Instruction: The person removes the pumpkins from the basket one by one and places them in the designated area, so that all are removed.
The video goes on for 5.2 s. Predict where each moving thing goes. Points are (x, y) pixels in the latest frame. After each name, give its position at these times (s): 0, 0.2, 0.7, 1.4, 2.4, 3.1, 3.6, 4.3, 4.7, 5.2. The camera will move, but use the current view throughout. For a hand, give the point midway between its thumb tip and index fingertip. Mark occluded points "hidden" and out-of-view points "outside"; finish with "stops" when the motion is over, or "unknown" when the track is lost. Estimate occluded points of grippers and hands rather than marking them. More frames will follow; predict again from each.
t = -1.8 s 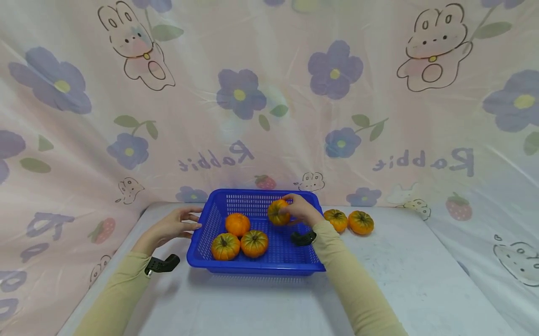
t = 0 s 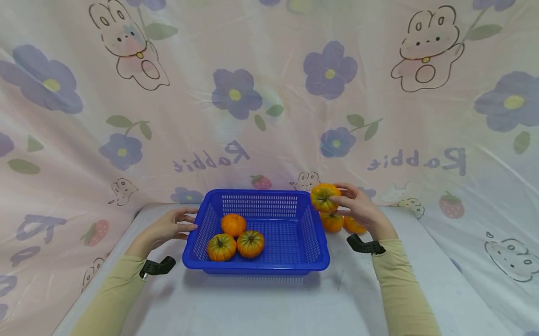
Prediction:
small orange pumpkin with green stripes: (325, 198) (340, 198) (368, 204) (385, 214) (385, 225) stops
right hand: (335, 191) (351, 191) (380, 199) (400, 210) (402, 223) (400, 225) (402, 227) (406, 227) (399, 214) (365, 199)

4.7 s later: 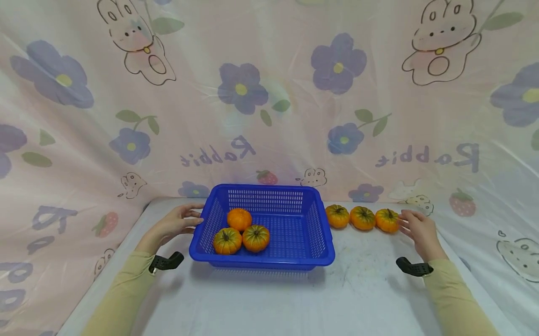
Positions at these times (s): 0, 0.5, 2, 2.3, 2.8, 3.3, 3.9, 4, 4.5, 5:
right hand: (408, 212) (372, 196) (286, 208) (275, 211) (267, 218) (264, 224) (262, 229) stops

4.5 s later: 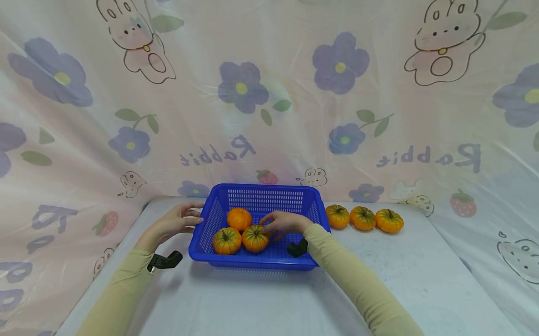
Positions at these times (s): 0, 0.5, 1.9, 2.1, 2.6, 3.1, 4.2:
small orange pumpkin with green stripes: (255, 238) (255, 239) (256, 241) (256, 240) (258, 230) (275, 219) (328, 221)
right hand: (262, 230) (262, 231) (260, 234) (260, 232) (265, 221) (282, 212) (339, 214)

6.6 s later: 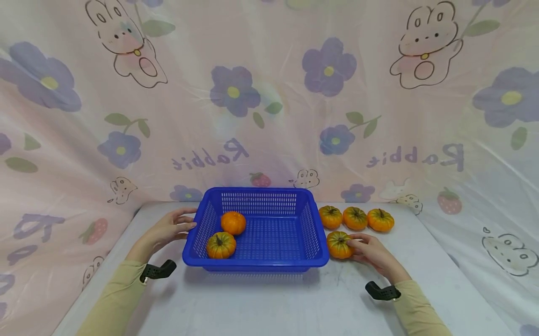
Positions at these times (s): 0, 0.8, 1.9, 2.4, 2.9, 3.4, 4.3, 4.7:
right hand: (351, 241) (354, 241) (348, 206) (312, 201) (279, 206) (258, 215) (235, 227) (232, 229)

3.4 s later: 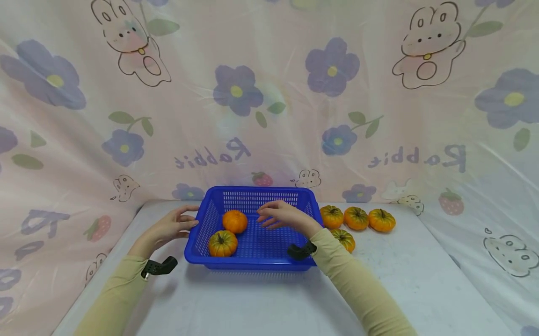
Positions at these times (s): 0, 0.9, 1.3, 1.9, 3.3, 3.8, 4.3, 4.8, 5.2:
right hand: (260, 213) (236, 225) (234, 227) (232, 232) (223, 242) (223, 243) stops

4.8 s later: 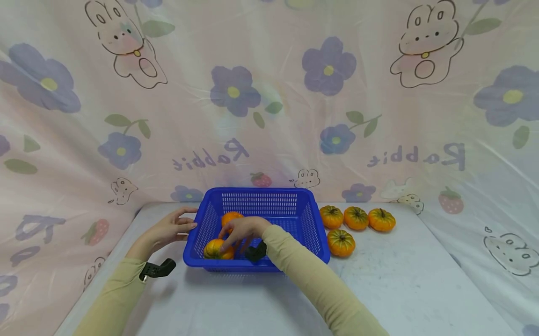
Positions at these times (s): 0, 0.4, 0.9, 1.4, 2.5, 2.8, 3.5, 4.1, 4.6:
small orange pumpkin with green stripes: (219, 250) (219, 251) (223, 244) (236, 232) (279, 220) (300, 218) (346, 221) (370, 230) (374, 238)
right hand: (221, 248) (222, 249) (226, 238) (239, 226) (289, 215) (312, 212) (362, 217) (387, 229) (390, 238)

